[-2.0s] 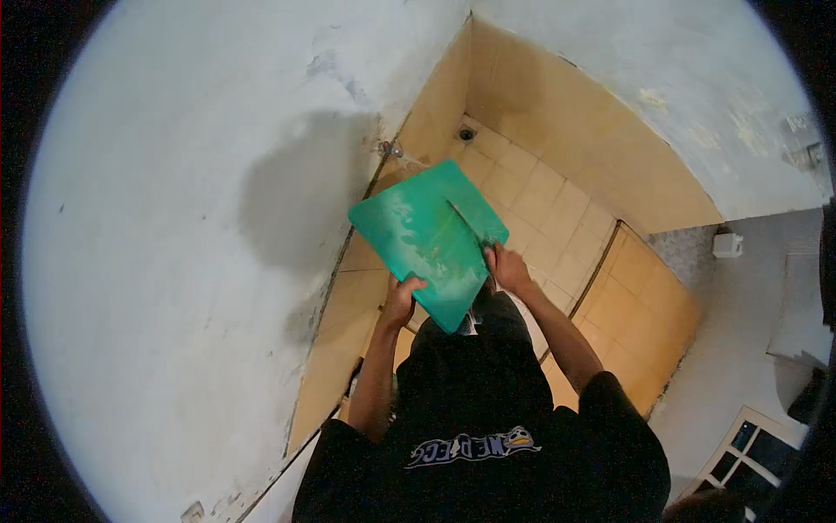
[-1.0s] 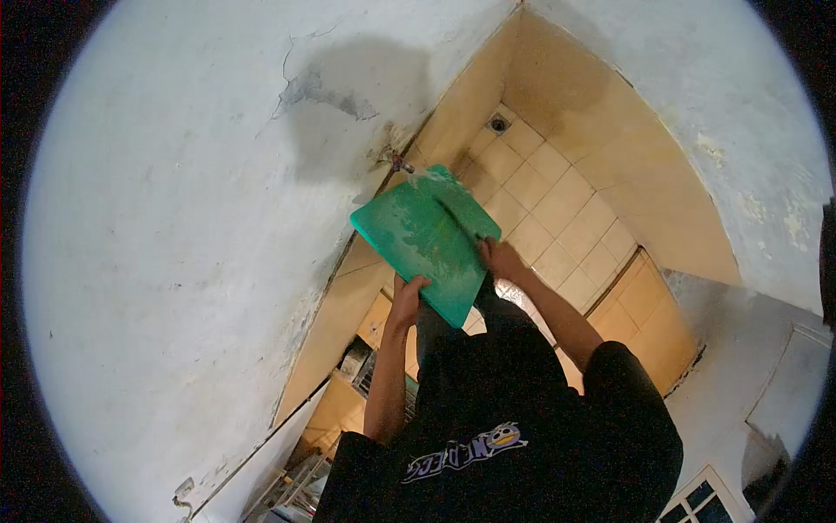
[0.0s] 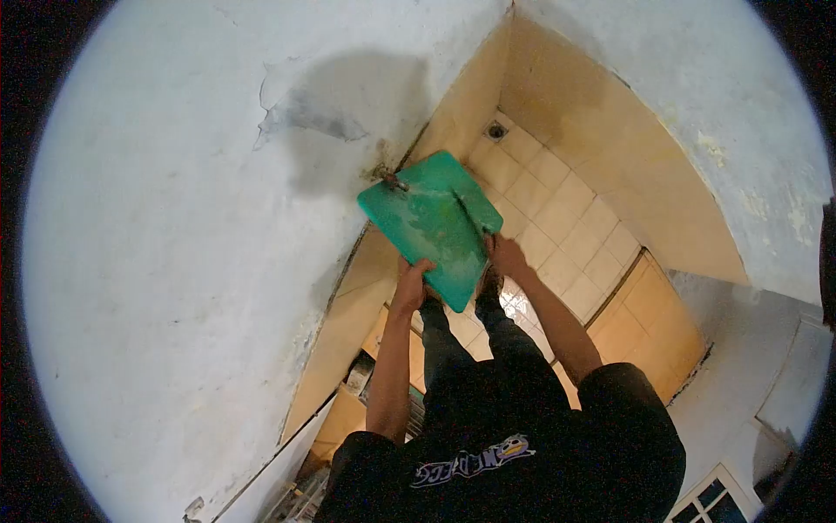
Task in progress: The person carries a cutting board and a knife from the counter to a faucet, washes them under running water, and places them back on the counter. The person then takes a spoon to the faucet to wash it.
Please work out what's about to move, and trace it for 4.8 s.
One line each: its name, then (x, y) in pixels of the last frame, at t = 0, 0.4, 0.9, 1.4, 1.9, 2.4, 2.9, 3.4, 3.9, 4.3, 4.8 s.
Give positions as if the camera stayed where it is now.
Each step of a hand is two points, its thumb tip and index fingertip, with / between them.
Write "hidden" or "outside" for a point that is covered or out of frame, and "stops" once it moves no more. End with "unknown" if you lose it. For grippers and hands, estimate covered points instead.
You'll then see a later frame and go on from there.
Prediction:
green cutting board: (434, 224) (434, 220) (431, 225) (430, 223) (426, 227) (418, 241) (414, 246) (424, 242) (435, 227) (428, 224) (427, 227)
black-handled kitchen knife: (478, 224) (453, 246) (461, 222) (474, 230) (468, 238) (454, 252) (459, 283) (466, 262) (477, 249) (477, 251) (467, 252)
left hand: (425, 258)/(416, 242) (428, 260)/(419, 239) (426, 261)/(418, 238) (426, 258)/(417, 237) (423, 264)/(412, 241) (411, 290)/(397, 268) (404, 298)/(389, 277) (410, 287)/(401, 268) (430, 258)/(423, 238) (422, 262)/(413, 240) (420, 266)/(409, 240)
right hand: (483, 239)/(493, 240) (469, 260)/(479, 257) (469, 234)/(478, 236) (483, 248)/(491, 250) (479, 256)/(485, 259) (468, 270)/(476, 264) (477, 298)/(480, 292) (476, 276)/(479, 273) (482, 268)/(489, 265) (486, 276)/(492, 273) (479, 269)/(486, 266)

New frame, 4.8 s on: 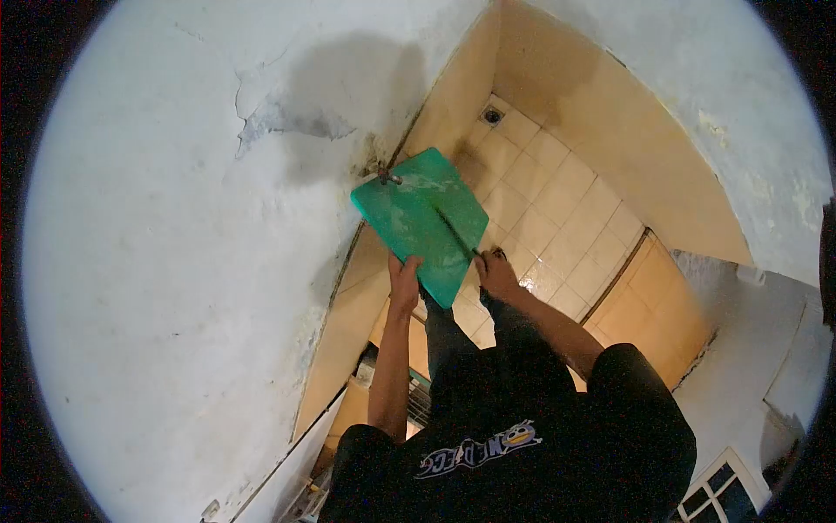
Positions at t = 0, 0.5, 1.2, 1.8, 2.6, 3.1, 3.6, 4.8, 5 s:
green cutting board: (423, 220) (418, 235) (421, 233) (422, 230) (428, 235) (420, 237) (415, 248) (434, 214) (439, 209)
black-handled kitchen knife: (466, 242) (460, 274) (480, 245) (454, 267) (446, 260) (485, 238) (485, 230) (493, 240) (470, 267)
left hand: (418, 259)/(405, 233) (412, 276)/(397, 251) (415, 271)/(396, 245) (420, 270)/(402, 244) (423, 269)/(404, 242) (422, 284)/(400, 254) (406, 292)/(382, 263) (430, 251)/(407, 226) (425, 236)/(405, 218)
right hand: (479, 259)/(487, 255) (476, 287)/(477, 282) (494, 263)/(497, 262) (472, 285)/(478, 281) (464, 278)/(472, 275) (494, 252)/(499, 258) (494, 246)/(502, 253) (506, 257)/(512, 256) (489, 285)/(491, 277)

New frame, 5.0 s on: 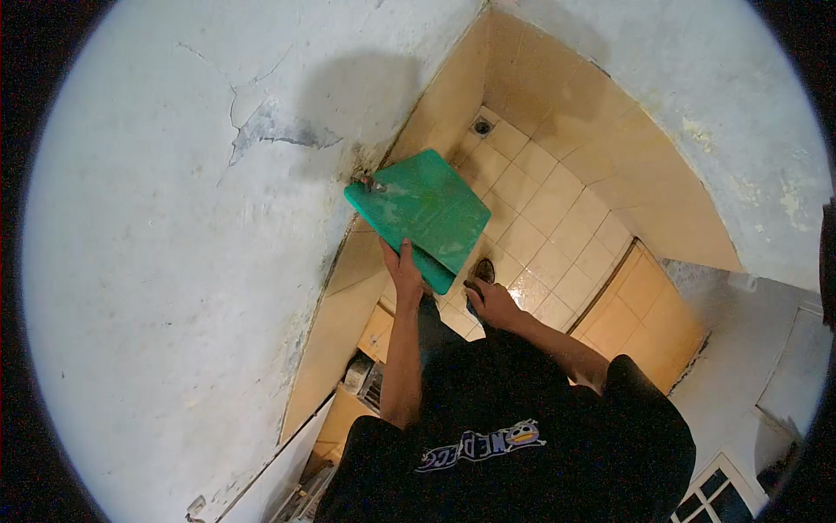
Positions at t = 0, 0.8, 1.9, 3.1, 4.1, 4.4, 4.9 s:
green cutting board: (421, 216) (414, 220) (415, 248) (409, 243) (399, 247) (399, 254) (396, 261)
black-handled kitchen knife: (451, 272) (473, 257) (488, 242) (466, 223) (486, 241) (471, 236) (562, 145)
left hand: (406, 242)/(388, 224) (396, 242)/(385, 229) (412, 272)/(387, 262) (408, 282)/(402, 274) (394, 301)/(386, 286) (393, 302)/(386, 290) (395, 312)/(387, 299)
right hand: (468, 290)/(472, 282) (481, 271)/(487, 270) (464, 257)/(461, 256) (480, 236)/(484, 244) (496, 253)/(503, 257) (484, 248)/(491, 246) (543, 167)/(531, 179)

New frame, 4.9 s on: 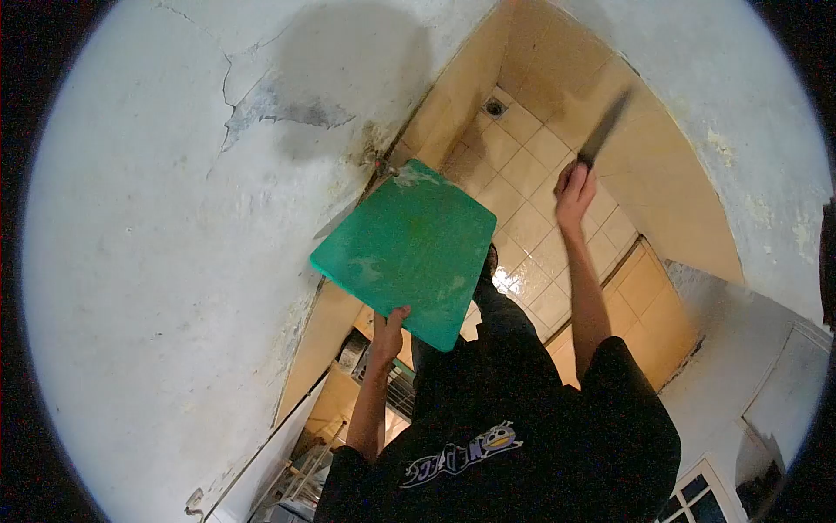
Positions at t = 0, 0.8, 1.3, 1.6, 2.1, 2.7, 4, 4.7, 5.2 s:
green cutting board: (406, 252) (407, 253) (408, 256) (410, 256) (414, 270) (418, 264) (427, 188) (406, 219) (405, 216)
black-handled kitchen knife: (593, 144) (488, 238) (511, 197) (482, 222) (480, 215) (493, 198) (501, 195) (376, 153) (427, 168)
left hand: (404, 307)/(395, 292) (410, 314)/(401, 295) (402, 312)/(395, 299) (417, 316)/(420, 307) (419, 333)/(413, 321) (426, 332)/(414, 312) (421, 227)/(411, 216) (402, 234)/(398, 221) (400, 237)/(396, 223)
right hand: (572, 165)/(556, 175) (488, 234)/(487, 245) (508, 208)/(511, 192) (489, 247)/(487, 227) (499, 232)/(499, 222) (510, 208)/(521, 211) (484, 217)/(489, 224) (363, 176)/(381, 178) (412, 192)/(420, 205)

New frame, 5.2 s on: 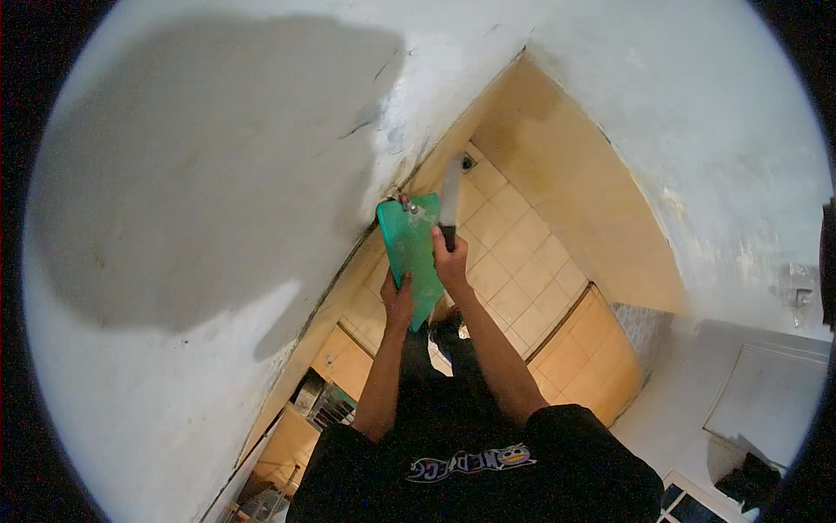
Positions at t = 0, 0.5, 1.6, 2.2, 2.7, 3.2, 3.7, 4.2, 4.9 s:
green cutting board: (413, 252) (420, 268) (395, 279) (416, 258) (403, 241) (404, 238) (406, 238) (462, 254) (462, 254)
black-handled kitchen knife: (449, 209) (453, 250) (418, 229) (418, 223) (421, 225) (425, 224) (423, 223) (427, 224) (422, 231)
left hand: (408, 271)/(403, 259) (407, 275)/(402, 264) (402, 281)/(396, 270) (403, 272)/(398, 259) (388, 258)/(386, 244) (384, 256)/(383, 240) (386, 261)/(387, 246) (399, 255)/(393, 240) (420, 228)/(424, 229)
right hand: (434, 229)/(437, 243) (453, 261)/(444, 277) (416, 215)/(404, 227) (412, 221)/(405, 227) (416, 225)/(413, 234) (422, 223)/(416, 230) (420, 225)/(414, 230) (420, 222)/(418, 221) (420, 231)/(417, 220)

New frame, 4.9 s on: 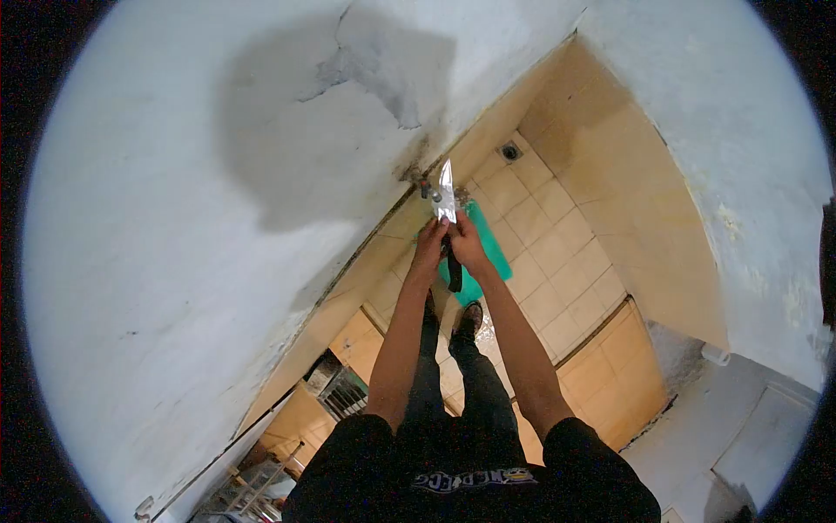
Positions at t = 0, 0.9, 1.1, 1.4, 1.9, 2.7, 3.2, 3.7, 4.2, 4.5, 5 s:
black-handled kitchen knife: (448, 222) (452, 226) (454, 235) (455, 230) (455, 229) (438, 229) (437, 228) (433, 228) (473, 204) (470, 193) (472, 192)
left hand: (445, 220)/(451, 220) (447, 207)/(453, 209) (443, 200)/(446, 202) (454, 217)/(458, 219) (454, 217)/(456, 222) (442, 225)/(445, 228) (438, 239)/(434, 242) (440, 250)/(437, 256) (467, 225)/(457, 212) (469, 206)/(464, 196) (459, 216)/(457, 203)
right hand: (446, 222)/(444, 210) (457, 250)/(455, 226) (460, 268)/(456, 245) (457, 257)/(452, 232) (453, 257)/(457, 233) (446, 214)/(440, 215) (444, 201)/(438, 208) (433, 200)/(426, 197) (461, 204)/(461, 208) (462, 194)/(459, 196) (463, 190)/(459, 190)

